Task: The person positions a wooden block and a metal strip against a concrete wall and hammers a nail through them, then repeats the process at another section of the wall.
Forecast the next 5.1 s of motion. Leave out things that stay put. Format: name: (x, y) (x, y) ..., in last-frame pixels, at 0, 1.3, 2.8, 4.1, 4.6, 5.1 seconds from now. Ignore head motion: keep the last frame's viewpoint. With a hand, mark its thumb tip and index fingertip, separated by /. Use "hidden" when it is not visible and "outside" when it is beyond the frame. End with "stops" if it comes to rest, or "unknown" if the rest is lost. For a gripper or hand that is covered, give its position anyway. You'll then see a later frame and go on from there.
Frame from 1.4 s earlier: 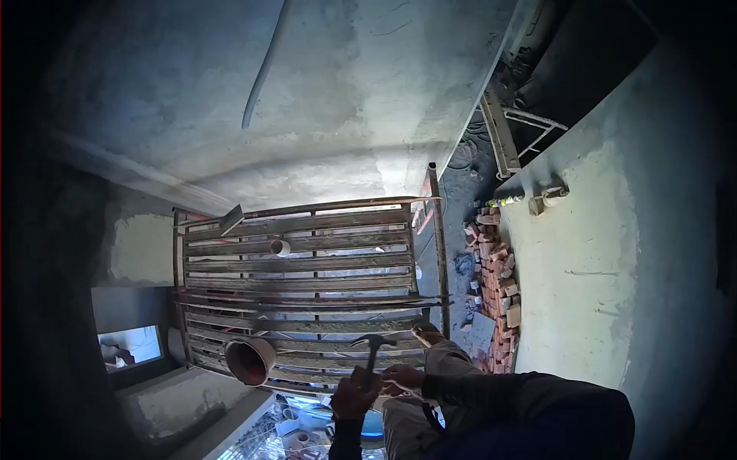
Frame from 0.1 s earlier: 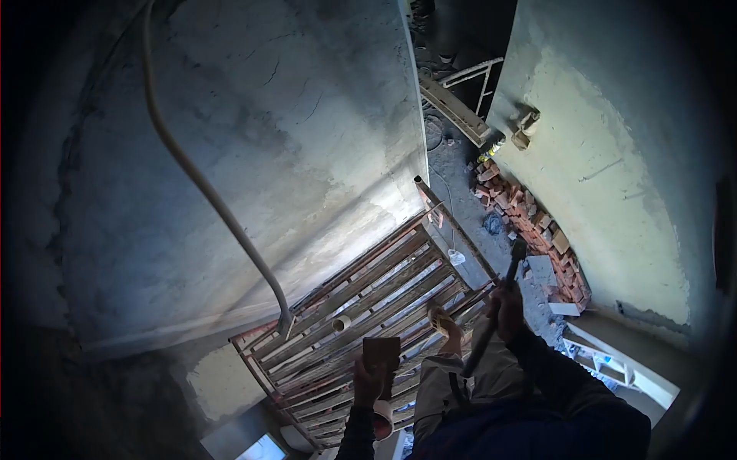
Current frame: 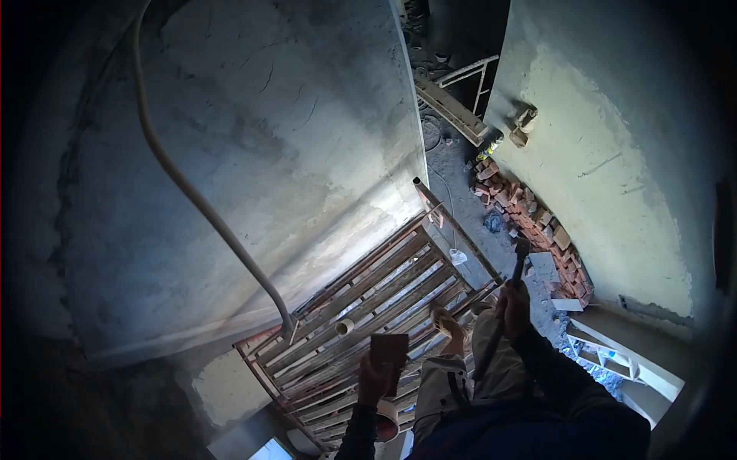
claw hammer with dark handle: (504, 305) (492, 250) (502, 206) (494, 157) (487, 150) (450, 14)
flat brown wooden block with nail: (388, 359) (475, 246) (482, 204) (477, 157) (470, 150) (430, 13)
left hand: (390, 362)/(374, 351) (320, 191)/(307, 177) outside outside outside outside
right hand: (505, 287)/(506, 287) (492, 229)/(490, 227) (499, 189)/(499, 191) (488, 146)/(489, 149) (481, 141)/(483, 142) (440, 3)/(439, 5)

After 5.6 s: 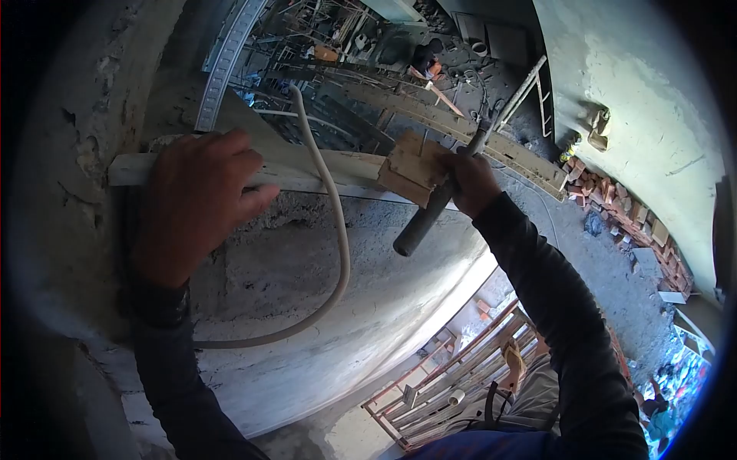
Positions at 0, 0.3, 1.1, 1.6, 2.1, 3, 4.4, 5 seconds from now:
claw hammer with dark handle: (449, 184) (452, 186) (454, 189) (453, 200) (447, 214) (485, 249) (535, 345) (533, 338)
flat brown wooden block with nail: (415, 169) (416, 176) (415, 164) (408, 167) (416, 161) (383, 149) (390, 179) (385, 178)
left hand: (257, 198)/(244, 172) (320, 185)/(298, 140) (377, 208)/(333, 171) (384, 190)/(378, 148) (417, 177)/(396, 130) (395, 144)/(389, 140) (393, 189)/(376, 177) (373, 181)/(361, 178)
right hand: (437, 166)/(438, 159) (441, 151)/(441, 145) (442, 168)/(460, 161) (440, 180)/(440, 179) (437, 188)/(435, 178) (474, 231)/(476, 217) (532, 333)/(531, 325) (524, 332)/(526, 319)

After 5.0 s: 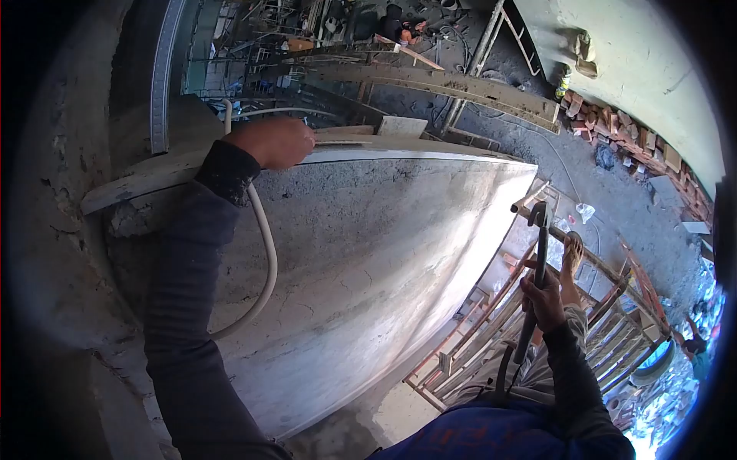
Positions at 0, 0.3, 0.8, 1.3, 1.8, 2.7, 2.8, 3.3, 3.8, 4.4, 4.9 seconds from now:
claw hammer with dark handle: (537, 286) (536, 285) (539, 280) (538, 279) (535, 277) (521, 210) (516, 206) (502, 205) (450, 110) (370, 111) (381, 100)
flat brown wooden block with nail: (320, 143) (322, 141) (317, 140) (313, 130) (275, 146) stops
left hand: (305, 149)/(300, 150) (306, 141)/(300, 145) (312, 159)/(299, 144) (295, 133)/(282, 138) (280, 158)/(265, 156) (279, 155)/(260, 155) (279, 159)/(260, 154) (267, 164)/(256, 155) (266, 170)/(263, 145) (266, 172)/(258, 160) (267, 173)/(261, 154)
right hand: (523, 279)/(526, 265) (523, 279)/(525, 265) (526, 274)/(528, 262) (525, 273)/(528, 261) (521, 273)/(523, 261) (508, 232)/(511, 201) (503, 228)/(506, 195) (491, 225)/(490, 198) (436, 108)/(438, 104) (349, 101)/(345, 102) (357, 87)/(349, 84)

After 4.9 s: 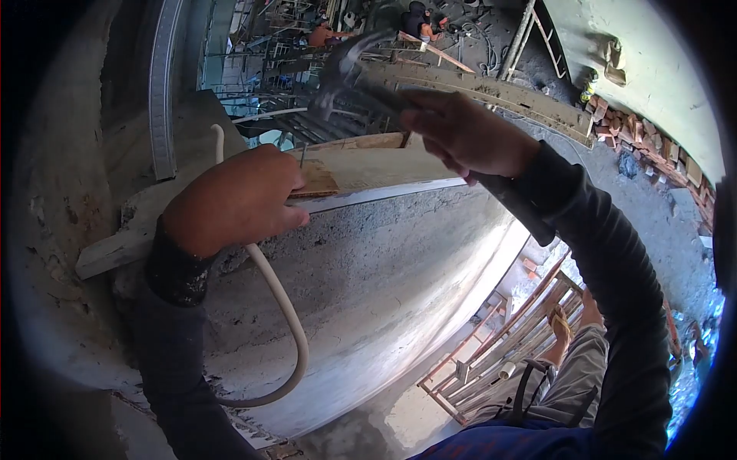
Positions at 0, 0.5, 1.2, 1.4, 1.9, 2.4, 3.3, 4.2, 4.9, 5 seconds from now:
claw hammer with dark handle: (438, 133) (454, 117) (441, 142) (444, 144) (431, 159) (447, 148) (444, 148) (437, 97) (445, 89) (434, 99)
left hand: (297, 222)/(288, 194) (297, 231)/(286, 202) (300, 231)/(287, 203) (298, 232)/(290, 202) (298, 231)/(290, 197) (299, 229)/(291, 199) (298, 226)/(292, 194) (284, 227)/(280, 195) stops
right hand: (410, 118)/(396, 108) (419, 90)/(406, 81) (397, 122)/(389, 124) (407, 111)/(400, 108) (392, 153)/(386, 149) (412, 116)/(405, 118) (396, 123)/(389, 107) (378, 85)/(371, 79) (367, 63)/(356, 48) (362, 109)/(335, 81)

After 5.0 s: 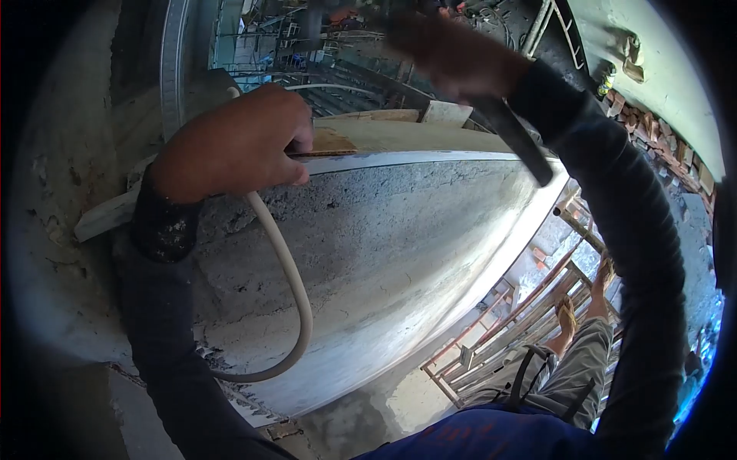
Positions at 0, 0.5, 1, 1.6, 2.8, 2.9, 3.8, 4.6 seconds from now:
claw hammer with dark handle: (455, 64) (427, 103) (435, 94) (472, 79) (451, 112) (474, 122) (630, 360) (594, 350)
left hand: (294, 183)/(291, 157) (294, 177)/(296, 147) (293, 176)/(299, 142) (295, 177)/(299, 144) (297, 180)/(303, 150) (295, 180)/(304, 149) (308, 183)/(299, 141) (236, 237)/(204, 185)
right hand: (381, 70)/(353, 43) (396, 97)/(385, 88) (407, 94)/(387, 76) (418, 62)/(396, 56) (419, 119)/(404, 98) (432, 120)/(428, 106) (644, 339)/(637, 352) (593, 337)/(591, 339)

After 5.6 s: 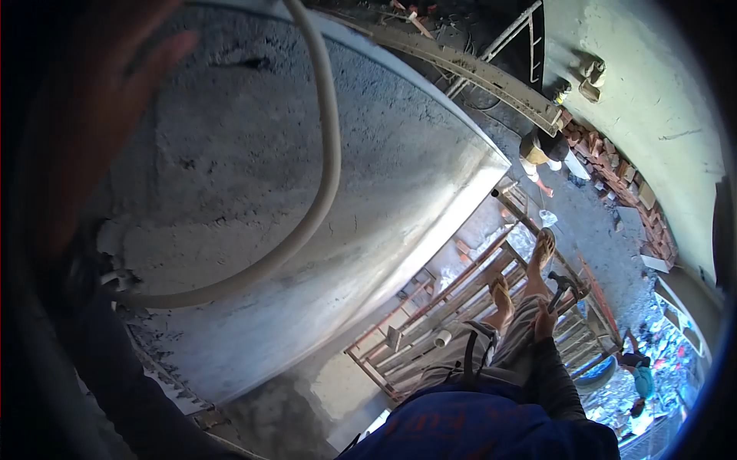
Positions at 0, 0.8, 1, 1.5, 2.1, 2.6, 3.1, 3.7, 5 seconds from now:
claw hammer with dark handle: (548, 310) (543, 311) (544, 309) (550, 299) (553, 292) (543, 306) (539, 306) (546, 258) (495, 175)
left hand: (184, 35)/outside (358, 303)/(357, 286) (444, 175)/(448, 151) (429, 89)/(424, 83) (435, 98)/(430, 92) (461, 121)/(454, 115) (467, 123)/(460, 117) (476, 128)/(469, 126) (483, 121)/(479, 122)
right hand: (542, 299)/(542, 306) (537, 300)/(540, 303) (536, 300)/(540, 304) (541, 292)/(543, 297) (544, 284)/(547, 289) (535, 298)/(537, 302) (531, 298)/(533, 303) (542, 248)/(542, 247) (492, 164)/(494, 167)

